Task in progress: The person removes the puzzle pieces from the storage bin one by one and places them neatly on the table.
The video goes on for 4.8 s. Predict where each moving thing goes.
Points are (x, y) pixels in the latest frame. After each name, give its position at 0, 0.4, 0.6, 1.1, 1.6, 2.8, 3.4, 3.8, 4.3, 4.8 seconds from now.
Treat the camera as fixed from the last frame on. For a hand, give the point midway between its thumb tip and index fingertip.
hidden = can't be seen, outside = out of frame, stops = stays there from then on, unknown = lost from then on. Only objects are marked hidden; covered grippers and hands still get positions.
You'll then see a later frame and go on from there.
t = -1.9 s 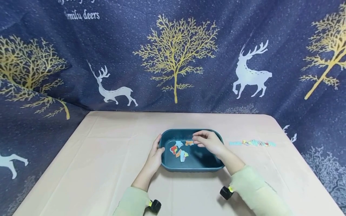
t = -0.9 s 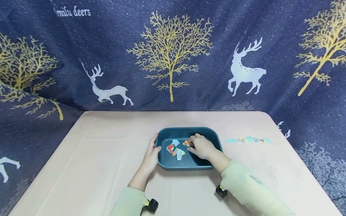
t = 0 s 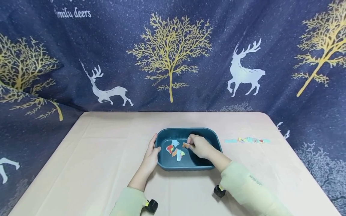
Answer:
orange puzzle piece with blue edge: (186, 145) (187, 144) (190, 143) (204, 136) (218, 136) (227, 145) stops
right hand: (188, 145) (189, 143) (192, 141) (209, 135) (225, 135) (232, 142) (230, 143) (235, 141) (238, 139) (229, 134)

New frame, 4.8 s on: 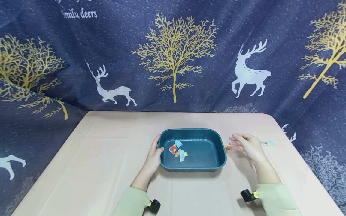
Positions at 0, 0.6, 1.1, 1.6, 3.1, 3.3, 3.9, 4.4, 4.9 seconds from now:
light blue and yellow puzzle piece: (183, 155) (183, 155) (183, 155) (183, 155) (182, 155) (183, 155) (183, 153) (189, 148) (197, 144)
right hand: (233, 135) (216, 132) (197, 137) (185, 143) (182, 154) (183, 154) (186, 151) (193, 146) (201, 143)

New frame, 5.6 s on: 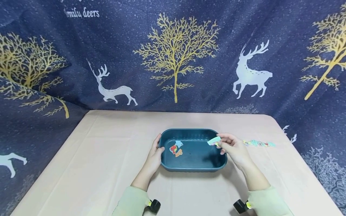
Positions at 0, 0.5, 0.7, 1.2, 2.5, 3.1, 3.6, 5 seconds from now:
light blue and yellow puzzle piece: (215, 141) (228, 140) (231, 140) (239, 140) (242, 148) stops
right hand: (217, 139) (230, 138) (234, 138) (241, 137) (247, 145) (248, 144) (253, 143) (231, 135)

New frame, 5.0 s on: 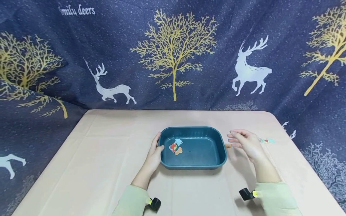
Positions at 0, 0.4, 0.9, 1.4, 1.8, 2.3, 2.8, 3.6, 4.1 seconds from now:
right hand: (231, 132) (221, 130) (203, 133) (188, 138) (183, 139) (180, 146) (179, 149) (180, 154) (181, 153)

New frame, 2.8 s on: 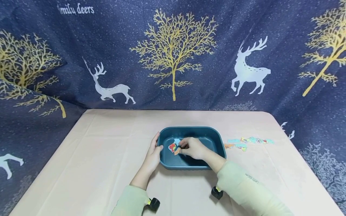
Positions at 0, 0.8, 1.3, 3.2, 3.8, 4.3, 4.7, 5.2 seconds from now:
orange puzzle piece: (177, 151) (177, 153) (177, 153) (197, 142) (212, 140) (229, 141) (241, 139) (250, 140)
right hand: (178, 149) (179, 154) (180, 154) (199, 140) (216, 138) (232, 139) (244, 137) (254, 138)

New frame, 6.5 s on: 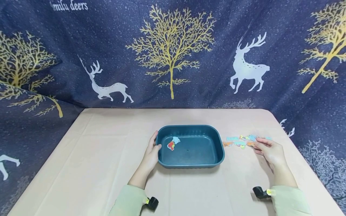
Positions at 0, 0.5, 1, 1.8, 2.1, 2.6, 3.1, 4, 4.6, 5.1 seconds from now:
right hand: (256, 142) (262, 140) (259, 137) (233, 131) (222, 130) (204, 129) (187, 131) (172, 141) (169, 146) (170, 149)

